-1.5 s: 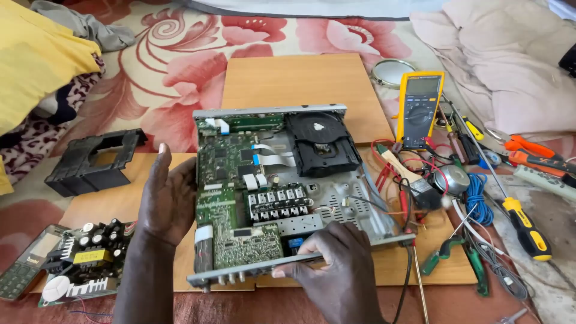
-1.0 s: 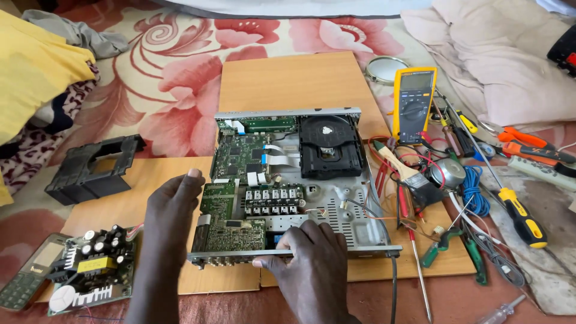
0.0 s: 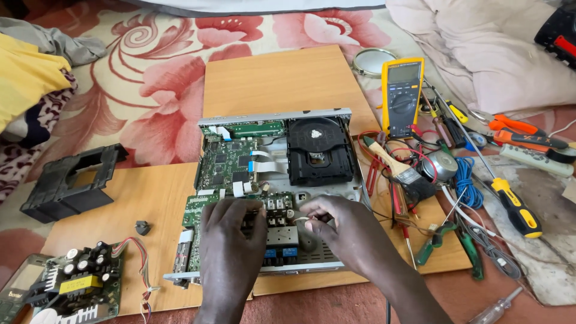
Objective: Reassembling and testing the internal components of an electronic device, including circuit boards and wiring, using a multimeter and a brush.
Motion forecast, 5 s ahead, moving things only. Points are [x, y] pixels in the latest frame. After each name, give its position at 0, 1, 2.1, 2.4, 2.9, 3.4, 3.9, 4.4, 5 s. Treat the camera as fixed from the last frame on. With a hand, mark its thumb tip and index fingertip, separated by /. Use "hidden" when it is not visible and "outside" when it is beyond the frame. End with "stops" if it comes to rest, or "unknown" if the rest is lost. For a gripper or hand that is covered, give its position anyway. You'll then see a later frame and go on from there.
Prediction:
red wire with small white connector: [311, 218] [306, 208] [306, 207] [306, 207] [307, 209] [307, 212] [301, 215] [308, 213] [314, 216]
left hand: [263, 214]/[262, 208] [297, 216]/[297, 209] [297, 215]/[296, 212] [295, 215]/[296, 212] [295, 219]/[295, 216] [255, 196]/[271, 187] [282, 207]/[289, 201] [288, 210]/[293, 203] [290, 210]/[295, 205]
right hand: [305, 224]/[302, 211] [307, 211]/[301, 207] [304, 213]/[299, 205] [301, 212]/[299, 207] [305, 220]/[301, 208] [313, 214]/[306, 210] [304, 213]/[302, 211] [307, 210]/[308, 203] [430, 155]/[434, 145]

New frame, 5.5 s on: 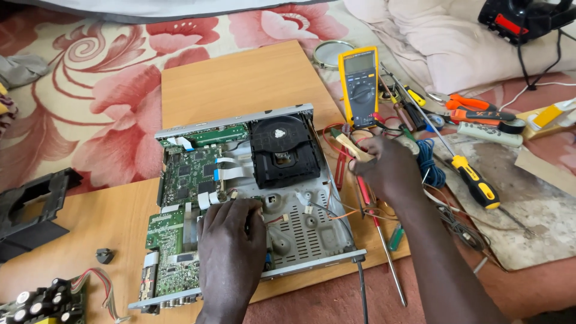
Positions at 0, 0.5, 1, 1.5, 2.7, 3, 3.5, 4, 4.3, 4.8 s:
wooden-handled paintbrush: [362, 156] [403, 144] [381, 173] [414, 143] [328, 171] [330, 187] [283, 190] [232, 174] [220, 178] [230, 179]
red-handled long screwdriver: [380, 234] [380, 234] [384, 247] [398, 213] [191, 186] [215, 192] [243, 185] stops
left hand: [255, 215]/[261, 209] [255, 216]/[261, 210] [256, 215]/[263, 209] [257, 216]/[261, 209] [158, 190]/[188, 185] [221, 198]/[223, 183] [240, 207]/[241, 183] [221, 198]/[219, 189] [206, 199]/[210, 190] [219, 201]/[214, 190]
right hand: [350, 165]/[363, 144] [395, 151]/[390, 151] [363, 196]/[374, 205] [399, 160]/[400, 162] [313, 152]/[300, 160] [303, 174]/[308, 171] [284, 190]/[274, 192] [294, 169]/[291, 151] [397, 133]/[388, 129] [386, 149]/[382, 149]

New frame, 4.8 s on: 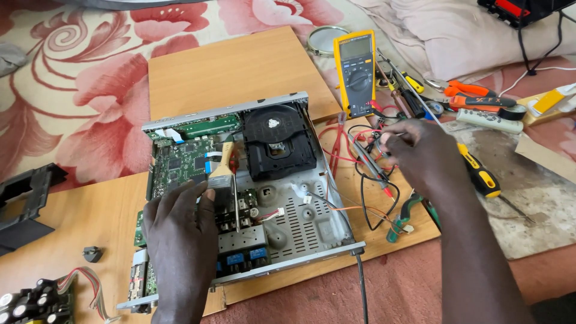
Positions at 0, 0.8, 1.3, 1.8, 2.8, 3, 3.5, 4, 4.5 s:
wooden-handled paintbrush: [222, 171] [210, 174] [220, 174] stops
red tweezers: [337, 144] [346, 145] [349, 137] [276, 128] [250, 191] stops
grey test probe with red lead: [373, 168] [373, 168] [373, 168] [373, 168] [381, 174] [382, 175] [377, 142] [326, 135] [233, 171]
grey test probe with black lead: [366, 165] hidden hidden hidden hidden [373, 167] [370, 144] [338, 122] [240, 154]
left hand: [211, 195]/[206, 183] [197, 194]/[199, 185] [231, 199]/[224, 193] [230, 201]/[221, 196] [227, 199]/[218, 196] [230, 198]/[217, 194] [283, 231]/[276, 216] [260, 207]/[256, 198] [244, 197]/[256, 207]
right hand: [385, 137]/[380, 137] [342, 156]/[349, 150] [348, 152]/[354, 152] [306, 127]/[295, 123] [311, 148]/[308, 145] [369, 150]/[367, 150] [373, 157]/[382, 161] [329, 127]/[326, 127] [235, 178]/[242, 194]

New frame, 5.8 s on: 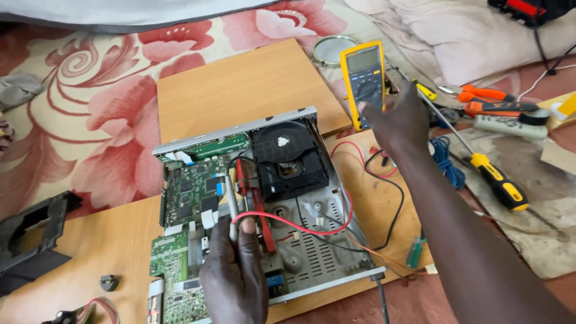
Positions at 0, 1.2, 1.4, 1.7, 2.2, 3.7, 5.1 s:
grey test probe with red lead: [232, 207] [235, 206] [236, 206] [235, 206] [234, 206] [240, 207] [233, 246]
grey test probe with black lead: [234, 184] [239, 181] [239, 181] [240, 181] [239, 182] [248, 182] [313, 197]
yellow digital multimeter: [365, 85] [352, 120] [353, 122] [349, 123] stops
left hand: [249, 226]/[246, 223] [250, 223]/[254, 223] [250, 225]/[250, 220] [250, 225]/[252, 228] [249, 225]/[248, 217] [250, 224]/[256, 226] [257, 232]/[254, 214]
right hand: [362, 104]/[391, 87] [342, 115]/[348, 108] [347, 114]/[349, 107] [353, 122]/[382, 99] [348, 136]/[349, 133] [348, 149]/[345, 157] [314, 195]/[307, 193]

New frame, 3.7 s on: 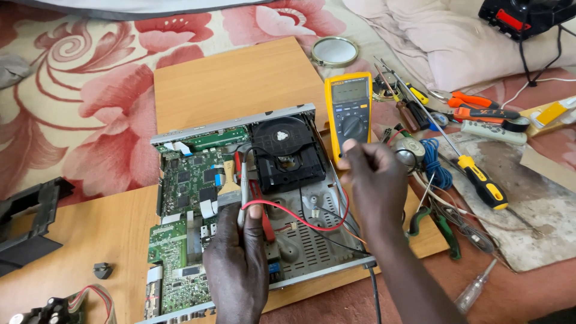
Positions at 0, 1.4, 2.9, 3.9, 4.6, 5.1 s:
red tweezers: [264, 217] [264, 217] [274, 199] [250, 170] [261, 179] [261, 179]
grey test probe with red lead: [244, 194] [238, 230] [212, 253] [214, 261] [203, 245] [209, 241]
grey test probe with black lead: [252, 171] [315, 188] [304, 186] [258, 190] [318, 181] [313, 192]
left hand: [254, 211]/[258, 214] [261, 218]/[258, 201] [218, 223]/[215, 202] [213, 229]/[214, 204] [218, 220]/[205, 199] [212, 242]/[195, 197]
right hand: [349, 143]/[345, 151] [316, 185]/[309, 184] [293, 212]/[289, 203] [267, 226]/[247, 213] [323, 175]/[306, 174] [308, 192]/[295, 185]

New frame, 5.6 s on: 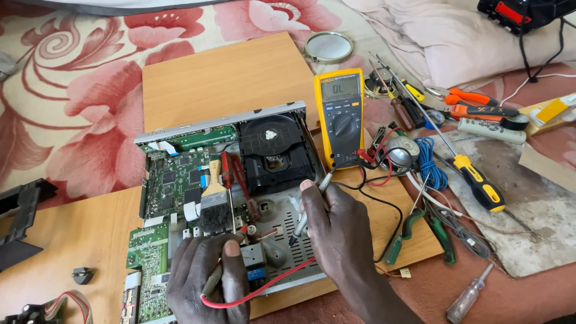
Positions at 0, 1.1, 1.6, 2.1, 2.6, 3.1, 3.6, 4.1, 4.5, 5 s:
red wire with small white connector: [276, 230] [276, 230] [255, 245] [248, 252] [251, 245] [253, 247] stops
grey test probe with red lead: [221, 268] [225, 266] [207, 272] [222, 284] [245, 294] [228, 290] [242, 300] [230, 295] [221, 295] [224, 289]
grey test probe with black lead: [312, 205] [296, 200] [279, 214] [270, 229] [272, 226] stops
left hand: [230, 243]/[239, 241] [241, 240]/[225, 236] [221, 239]/[208, 223] [238, 265]/[229, 244] [255, 270]/[254, 251] [243, 268]/[224, 257] [249, 284]/[246, 271] [244, 274]/[240, 256] [245, 268]/[247, 265] [247, 271]/[237, 264]
right hand: [305, 185]/[299, 212] [285, 223]/[274, 205] [256, 256]/[259, 234] [259, 255]/[254, 247] [264, 256]/[255, 246] [259, 249]/[258, 238] stops

